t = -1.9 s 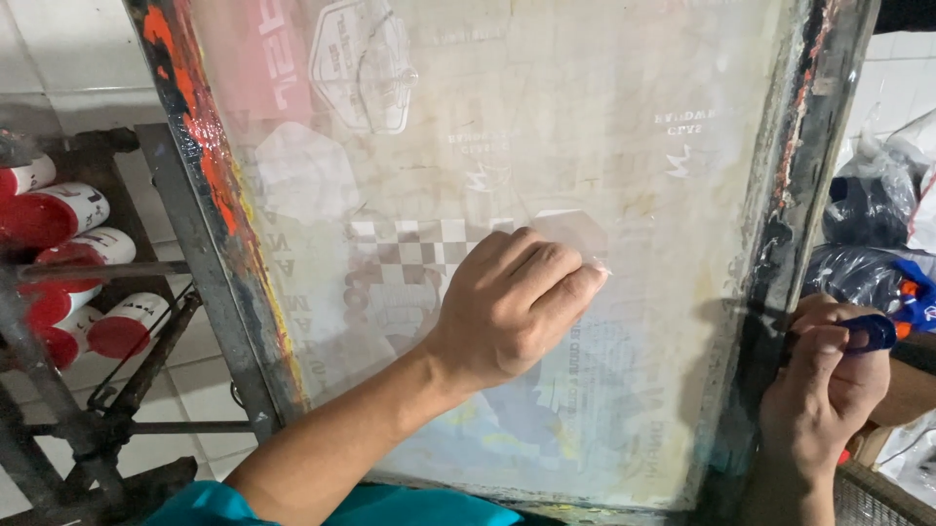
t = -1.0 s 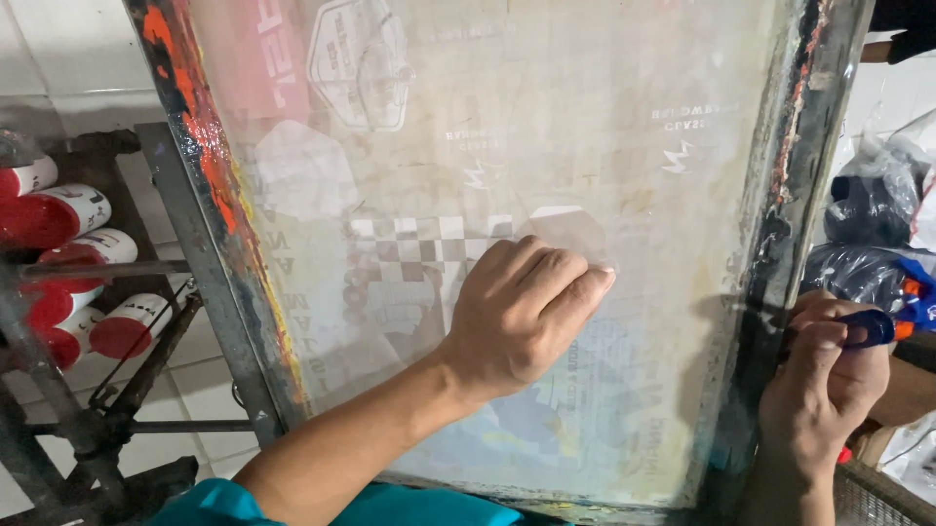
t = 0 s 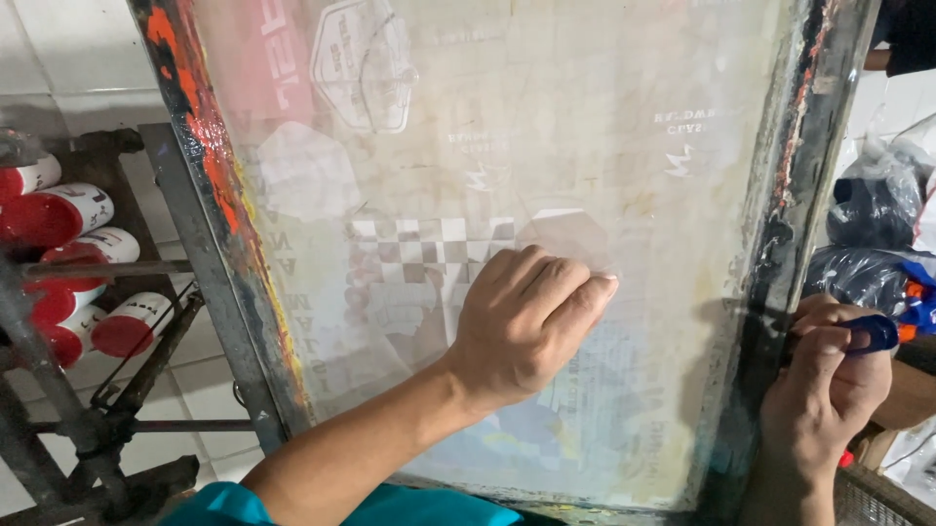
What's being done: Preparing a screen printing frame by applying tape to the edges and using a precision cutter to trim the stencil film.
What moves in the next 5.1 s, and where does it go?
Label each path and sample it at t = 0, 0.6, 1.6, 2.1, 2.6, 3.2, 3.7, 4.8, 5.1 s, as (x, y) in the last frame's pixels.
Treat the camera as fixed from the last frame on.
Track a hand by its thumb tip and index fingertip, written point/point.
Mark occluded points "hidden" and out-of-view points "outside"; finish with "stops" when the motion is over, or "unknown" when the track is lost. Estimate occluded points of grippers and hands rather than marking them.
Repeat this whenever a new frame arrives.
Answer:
left hand: (593, 267)/(598, 284) (597, 270)/(602, 285) (594, 276)/(600, 288) (603, 281)/(602, 293) (604, 284)/(604, 295) (609, 286)/(606, 302) (611, 287)/(606, 304) (603, 291)/(597, 313) (598, 292)/(597, 311)

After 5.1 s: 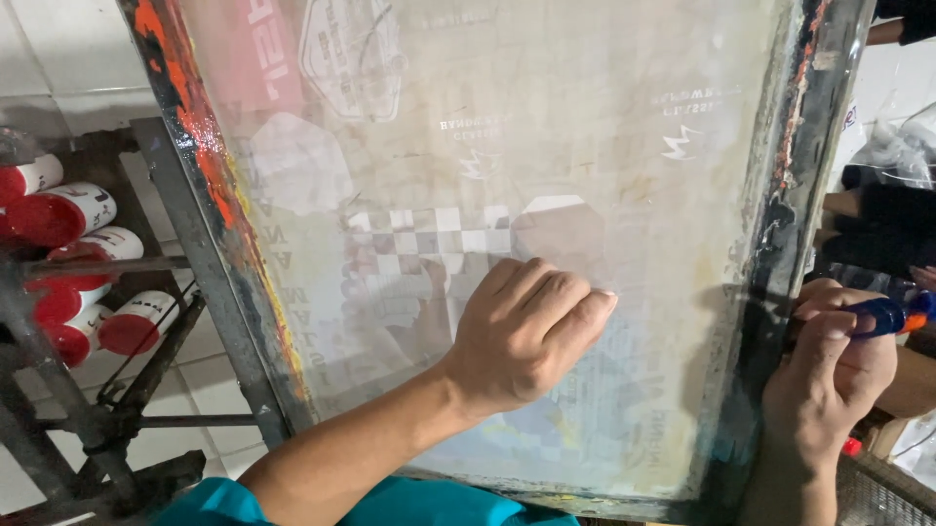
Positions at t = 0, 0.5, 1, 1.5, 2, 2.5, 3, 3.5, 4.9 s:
left hand: (593, 282)/(592, 301) (583, 282)/(579, 308) (545, 275)/(558, 297) (523, 272)/(550, 299) (523, 274)/(543, 301) (510, 271)/(531, 299) (504, 259)/(532, 285) (479, 261)/(529, 283) (556, 314)/(565, 332)

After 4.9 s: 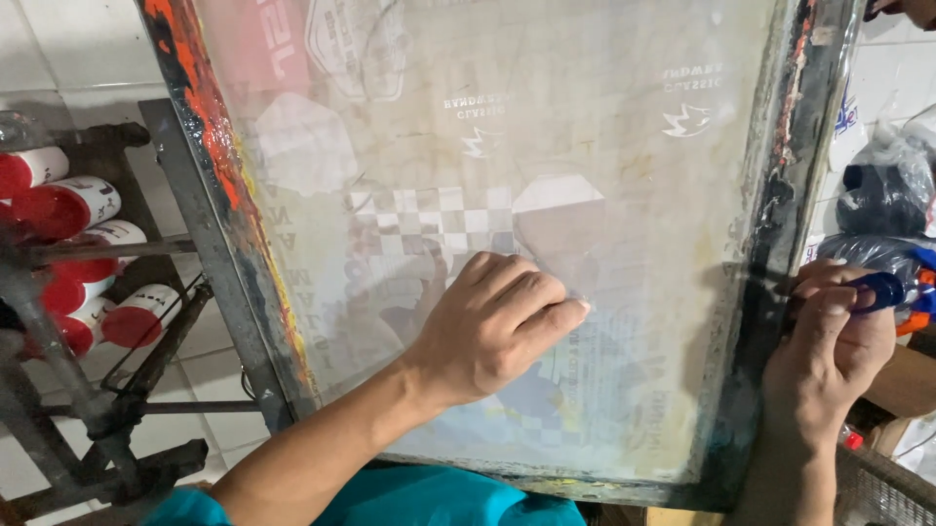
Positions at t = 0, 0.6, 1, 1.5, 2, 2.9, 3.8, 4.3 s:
screen printing frame: (494, 193) (491, 192) (490, 193) (491, 194) (496, 194) (498, 207) (519, 233) (543, 353)
small blue lighter: (875, 292) (875, 291) (873, 291) (873, 292) (874, 291) (792, 414) (767, 475) outside
left hand: (558, 290)/(567, 307) (532, 276)/(537, 294) (530, 278)/(543, 296) (531, 285)/(543, 301) (549, 292)/(558, 299) (510, 303)/(566, 273) (518, 472)/(517, 440) outside
right hand: (850, 289)/(806, 296) (849, 288)/(808, 296) (851, 286)/(807, 293) (856, 282)/(810, 294) (846, 291)/(811, 289) (776, 405)/(752, 409) (753, 479)/(717, 432) outside/(773, 456)

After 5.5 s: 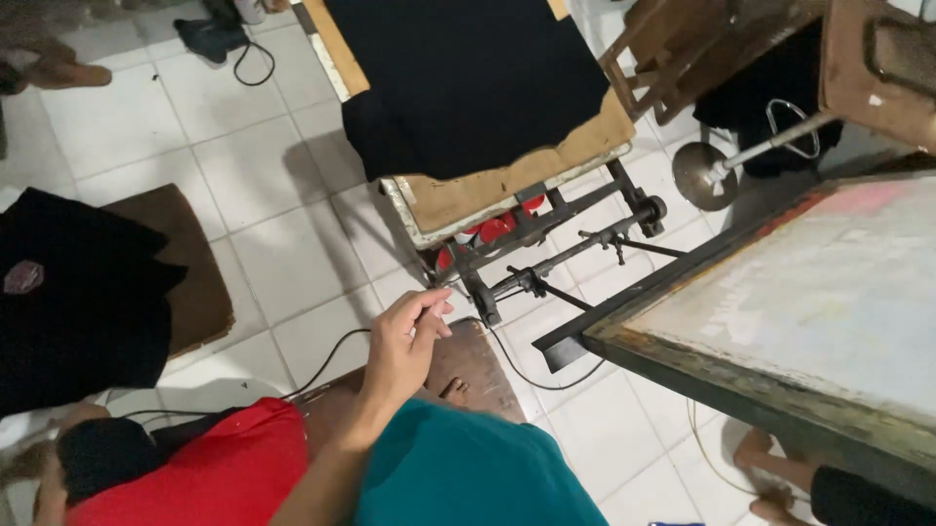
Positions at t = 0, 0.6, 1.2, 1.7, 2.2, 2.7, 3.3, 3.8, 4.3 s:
screen printing frame: hidden hidden (518, 1) (500, 69) (500, 73) (501, 66) stops
small blue lighter: hidden hidden (682, 35) (544, 117) (540, 100) (521, 99) (500, 114) (474, 103) (407, 55)
left hand: (436, 307)/(450, 293) (625, 80)/outside outside (380, 4)/(357, 15) outside/(370, 7) outside (491, 78)/(511, 85) (441, 38)/(457, 50) outside

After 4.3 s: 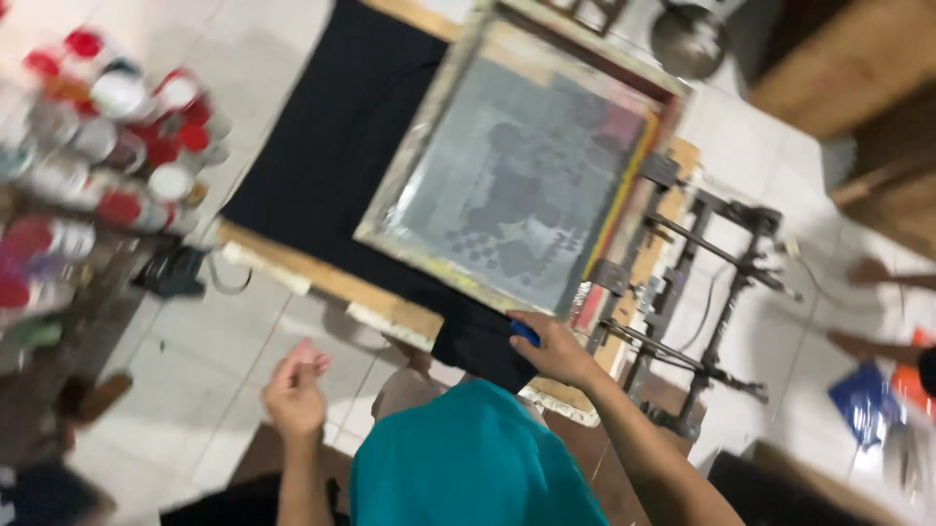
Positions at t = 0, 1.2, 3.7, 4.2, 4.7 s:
small blue lighter: (524, 332) outside hidden hidden hidden
left hand: (304, 358)/(308, 344) outside unknown
right hand: (510, 338)/(505, 311) outside unknown

